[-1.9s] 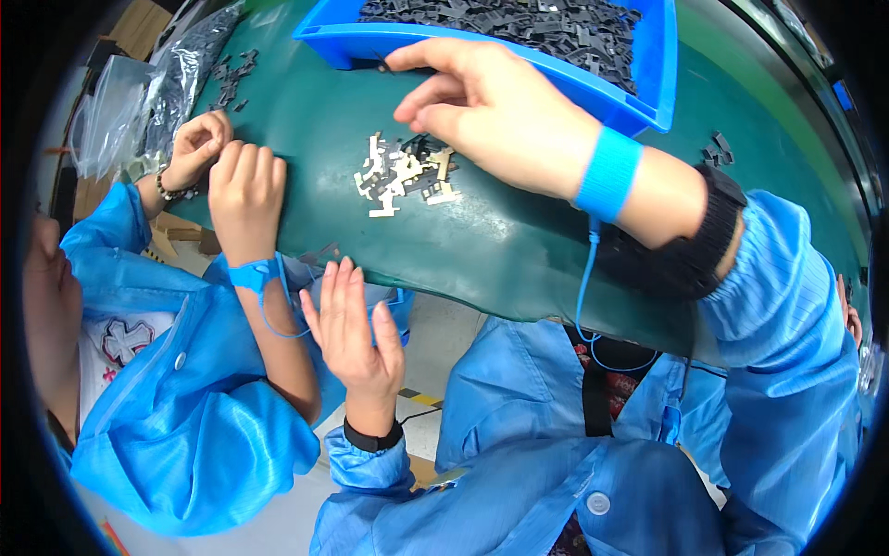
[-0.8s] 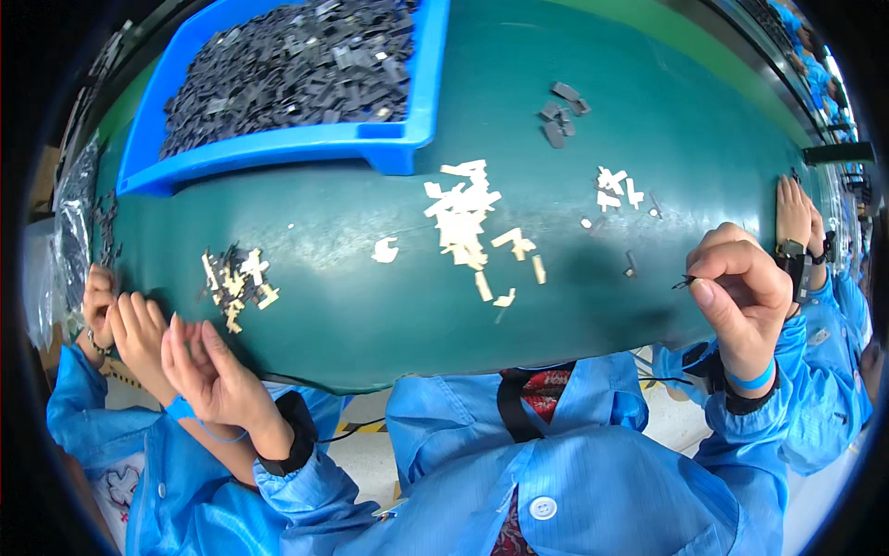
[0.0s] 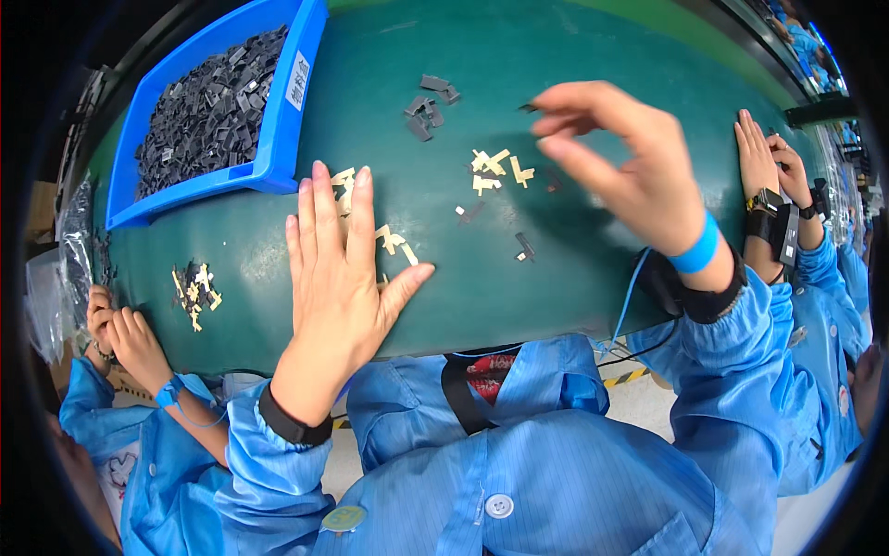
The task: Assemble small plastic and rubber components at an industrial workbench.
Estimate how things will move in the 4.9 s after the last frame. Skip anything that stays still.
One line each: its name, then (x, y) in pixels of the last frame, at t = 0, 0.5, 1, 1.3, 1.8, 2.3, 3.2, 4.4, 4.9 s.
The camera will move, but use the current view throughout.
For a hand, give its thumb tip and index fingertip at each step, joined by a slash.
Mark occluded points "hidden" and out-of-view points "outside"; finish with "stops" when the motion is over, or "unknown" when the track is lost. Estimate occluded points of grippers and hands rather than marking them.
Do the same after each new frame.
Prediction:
black flexible adhesive strip: (528, 107) (432, 168) (365, 81) (373, 96) (365, 101) (375, 78) (471, 55) (442, 273) (409, 283)
dark gray plastic cover: hidden hidden hidden hidden hidden hidden (430, 199) (434, 298) (397, 312)
left hand: (417, 264)/(359, 174) (349, 198)/(359, 158) (465, 307)/(463, 256) (518, 307)/(509, 245) (479, 290)/(486, 245) (352, 262)/(357, 229) (396, 248)/(406, 155) (386, 321)/(386, 260) (404, 333)/(388, 277)
right hand: (559, 138)/(548, 97) (499, 202)/(452, 162) (440, 144)/(387, 81) (442, 132)/(387, 87) (432, 120)/(383, 91) (433, 99)/(399, 77) (475, 221)/(489, 52) (467, 293)/(457, 279) (434, 309)/(434, 294)

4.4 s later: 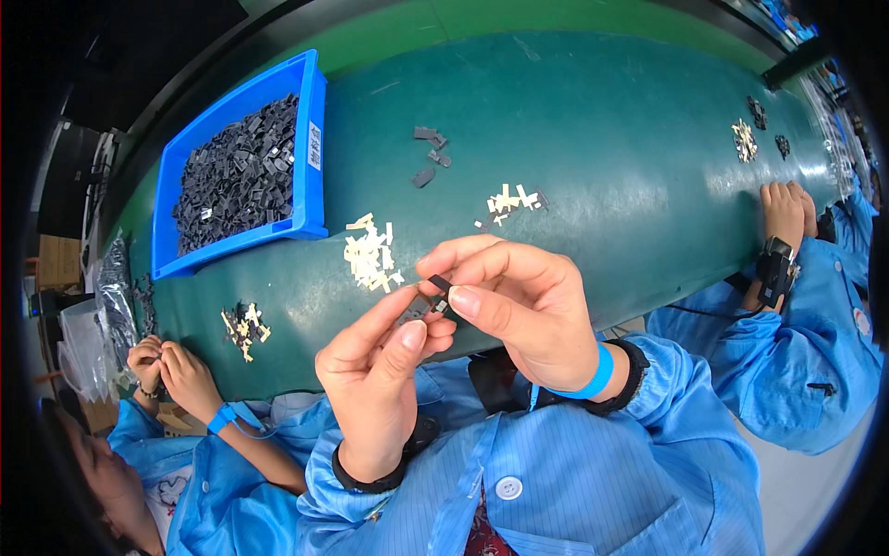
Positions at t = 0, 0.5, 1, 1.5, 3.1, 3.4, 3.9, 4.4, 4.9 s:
black flexible adhesive strip: (440, 286) (421, 297) (419, 301) (419, 304) hidden (401, 334) (386, 307) (350, 304) hidden
dark gray plastic cover: (439, 306) (414, 319) (414, 322) (415, 316) hidden (399, 340) (385, 310) (350, 308) hidden
left hand: (407, 327)/(403, 283) (422, 336)/(405, 295) (424, 341)/(407, 300) (417, 337)/(404, 303) (433, 371)/(412, 326) (402, 360)/(388, 318) (360, 324)/(392, 320) (309, 320)/(335, 292) (227, 242)/(185, 191)
right hand: (460, 299)/(451, 289) (440, 314)/(438, 303) (437, 318)/(442, 313) (435, 321)/(443, 314) (430, 362)/(436, 354) (419, 327)/(407, 345) (401, 324)/(410, 324) (438, 297)/(426, 303) (540, 247)/(537, 239)

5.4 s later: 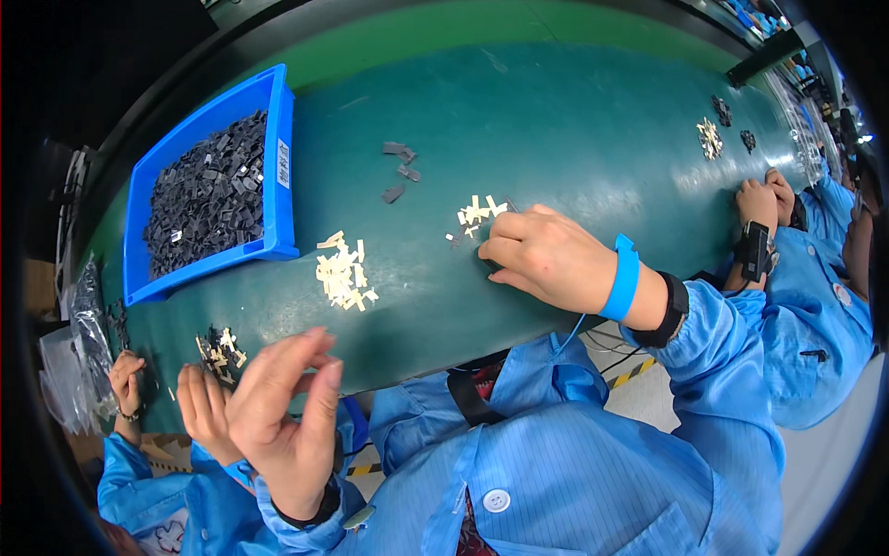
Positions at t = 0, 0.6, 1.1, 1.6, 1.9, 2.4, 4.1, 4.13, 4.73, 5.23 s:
black flexible adhesive strip: hidden hidden (481, 326) (421, 325) (431, 351) (426, 347) (368, 323) (372, 321) (374, 331) (368, 336)
left hand: (330, 364)/(313, 327) (449, 342)/(451, 307) (474, 334)/(482, 288) (428, 352)/(424, 329) (433, 358)/(421, 316) (428, 367)/(432, 345) (368, 339)/(386, 329) (370, 338)/(388, 328) (373, 343)/(368, 325) (358, 348)/(375, 335)
right hand: (503, 277)/(504, 260) (502, 272)/(497, 259) (493, 322)/(502, 286) (468, 357)/(471, 329) (457, 354)/(454, 337) (444, 343)/(455, 336) (402, 328)/(392, 315) (404, 327)/(391, 315) (405, 330)/(400, 318) (391, 337)/(386, 328)

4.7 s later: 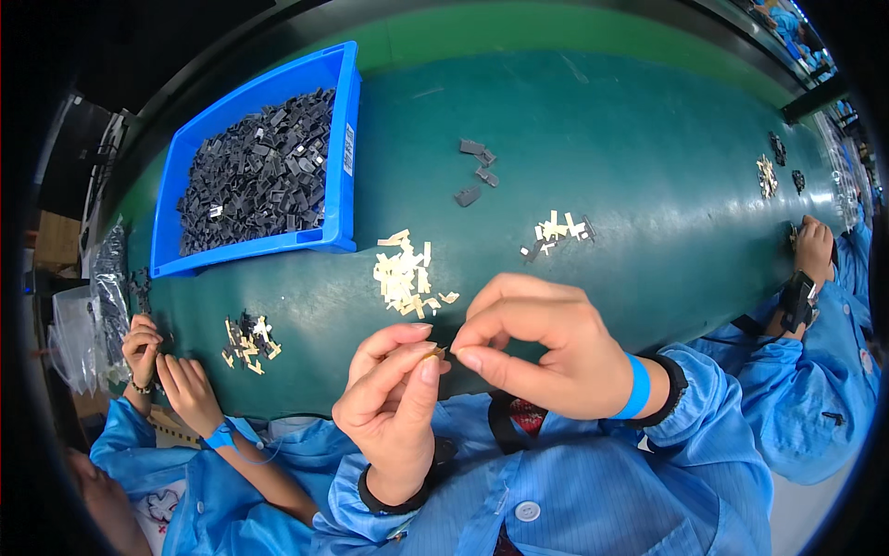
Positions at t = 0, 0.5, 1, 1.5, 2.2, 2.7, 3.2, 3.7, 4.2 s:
black flexible adhesive strip: (439, 353) (431, 356) (334, 381) (408, 388) (564, 271) (581, 198) (560, 231) (532, 272) (498, 320)
dark gray plastic cover: (467, 196) (467, 196) (467, 196) (467, 196) (467, 196) hidden hidden hidden (489, 382)
left hand: (433, 363)/(429, 343) (417, 367)/(436, 355) (335, 393)/(318, 386) (401, 399)/(409, 407) (464, 347)/(468, 313) (448, 222)/(451, 216) (481, 205)/(508, 166) (459, 371)/(464, 346) (479, 407)/(472, 357)
right hand: (474, 356)/(469, 342) (454, 359)/(451, 350) (427, 255)/(421, 248) (438, 381)/(440, 367) (587, 271)/(586, 270) (593, 202)/(593, 196) (588, 180)/(592, 177) (510, 414)/(541, 380) (502, 386)/(515, 331)

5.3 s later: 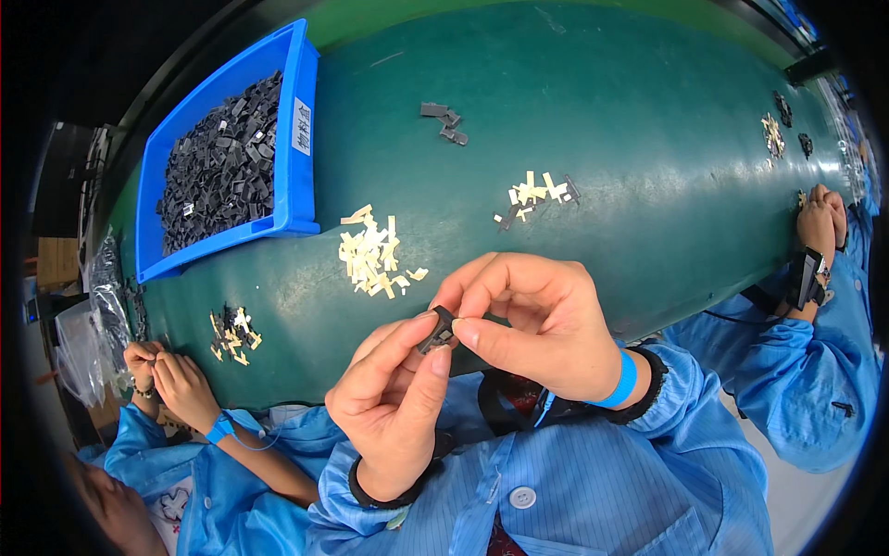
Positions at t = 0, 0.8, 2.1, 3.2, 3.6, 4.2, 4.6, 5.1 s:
black flexible adhesive strip: (444, 317) (443, 317) (433, 322) (440, 364) (453, 392) (426, 385) (397, 337) (327, 361)
dark gray plastic cover: (436, 335) (436, 336) (421, 335) (440, 368) (451, 388) (426, 379) (376, 330) (318, 355)
left hand: (445, 357)/(423, 313) (444, 358)/(423, 318) (434, 347)/(413, 318) (445, 394)/(418, 362) (454, 403)/(432, 349) (428, 407)/(418, 363) (361, 378)/(413, 347) (329, 366)/(320, 335)
right hand: (467, 335)/(466, 324) (460, 339)/(466, 324) (446, 338)/(462, 328) (463, 377)/(459, 354) (470, 399)/(482, 389) (446, 387)/(449, 386) (410, 367)/(441, 347) (711, 333)/(696, 327)

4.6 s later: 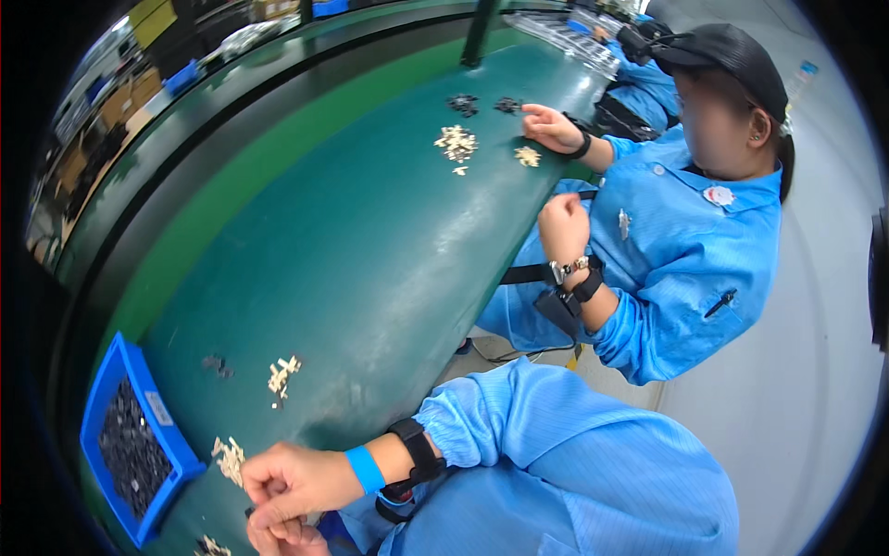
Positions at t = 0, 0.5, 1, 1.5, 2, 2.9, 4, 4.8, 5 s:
black flexible adhesive strip: (250, 512) (249, 541) hidden hidden hidden hidden hidden hidden hidden
dark gray plastic cover: (250, 513) (249, 543) hidden hidden hidden hidden hidden hidden hidden
flexible adhesive strip with orange underside: hidden hidden hidden hidden (285, 405) (250, 495) (277, 510) (273, 545) (257, 534)
left hand: (254, 539)/(261, 513) (252, 544)/(236, 529) unknown
right hand: (260, 523)/(275, 507) (484, 368)/(478, 370) (442, 464)/(422, 439) (283, 380)/(276, 373) (290, 399)/(286, 393) (255, 492)/(250, 485) (299, 502)/(277, 498) (229, 449)/(225, 443) (242, 489)/(238, 482)

